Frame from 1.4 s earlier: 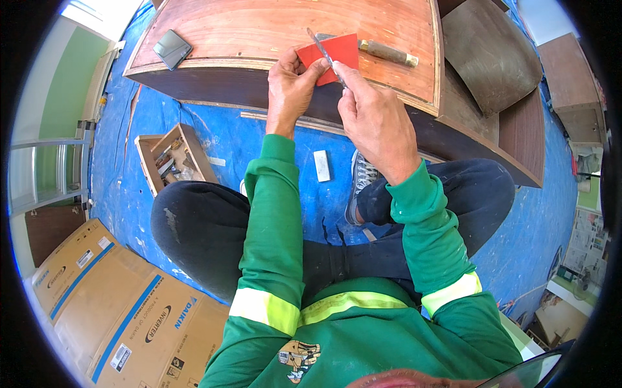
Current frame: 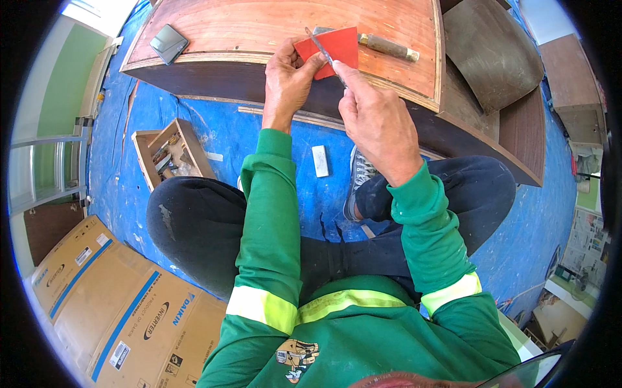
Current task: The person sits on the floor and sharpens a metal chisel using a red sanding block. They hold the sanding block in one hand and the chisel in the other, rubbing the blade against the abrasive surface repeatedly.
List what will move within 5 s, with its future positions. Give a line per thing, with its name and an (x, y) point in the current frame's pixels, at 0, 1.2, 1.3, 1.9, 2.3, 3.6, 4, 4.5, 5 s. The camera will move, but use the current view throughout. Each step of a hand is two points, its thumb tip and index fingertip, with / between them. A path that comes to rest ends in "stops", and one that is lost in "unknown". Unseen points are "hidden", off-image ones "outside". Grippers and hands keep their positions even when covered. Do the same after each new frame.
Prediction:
red plastic scraper card: (331, 50) (330, 51) (330, 51) (331, 51) (329, 52) (328, 51) (324, 53) (367, 65) (422, 92)
thin metal hacksaw blade: (330, 62) (332, 62) (332, 60) (327, 56) (331, 50) (331, 58) (333, 16) (464, 70) (530, 96)
left hand: (325, 54)/(318, 42) (328, 51)/(318, 42) (327, 52)/(317, 43) (326, 51)/(317, 43) (326, 51)/(318, 43) (325, 52)/(317, 44) (323, 56)/(313, 46) (365, 74)/(331, 26) (384, 130)/(366, 51)
right hand: (350, 96)/(343, 67) (347, 96)/(344, 66) (347, 96)/(344, 65) (341, 90)/(337, 60) (344, 78)/(340, 50) (346, 93)/(341, 63) (340, 41)/(338, 10) (430, 83)/(409, 73) (485, 105)/(465, 89)

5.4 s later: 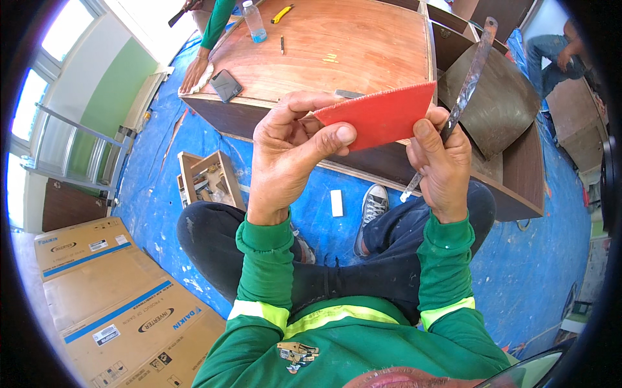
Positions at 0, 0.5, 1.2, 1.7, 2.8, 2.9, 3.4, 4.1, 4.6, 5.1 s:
red plastic scraper card: (379, 117) (371, 93) (314, 120) (311, 118) (320, 120) (316, 118) (322, 117) (331, 124) (328, 120) (319, 115)
thin metal hacksaw blade: (460, 107) (429, 120) (399, 118) (360, 122) (380, 125) (382, 126) (387, 129) (387, 131) (388, 124) (394, 134)
left hand: (350, 130)/(339, 103) (352, 136)/(358, 132) (310, 107)/(303, 97) (322, 109)/(304, 100) (316, 105)/(309, 94) (313, 105)/(306, 93) (333, 111)/(303, 98) (336, 117)/(315, 103) (320, 106)/(317, 99) (313, 103)/(304, 94)
right hand: (424, 123)/(411, 114) (403, 123)/(379, 131) (366, 132)/(350, 125) (357, 144)/(358, 136) (359, 136)/(353, 150) (360, 138)/(352, 152) (361, 142)/(356, 148) (370, 140)/(370, 154) (377, 127)/(362, 147) (361, 142)/(357, 141)

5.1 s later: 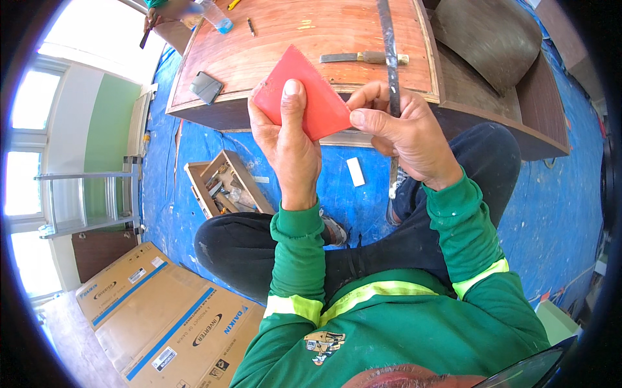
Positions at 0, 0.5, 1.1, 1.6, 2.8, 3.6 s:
red plastic scraper card: (299, 95) (297, 95) (297, 95) (305, 98) (336, 90) (304, 93)
thin metal hacksaw blade: (395, 95) (400, 93) (368, 103) (346, 91) (363, 78) (408, 71)
left hand: (288, 84)/(278, 76) (297, 80)/(273, 77) (292, 81)/(277, 75) (298, 83)/(285, 75) (356, 90)/(322, 74) (308, 83)/(273, 73)
right hand: (357, 114)/(352, 113) (355, 116)/(354, 111) (353, 135)/(349, 109) (347, 133)/(352, 110) (363, 112)/(373, 109) (395, 93)/(401, 101)

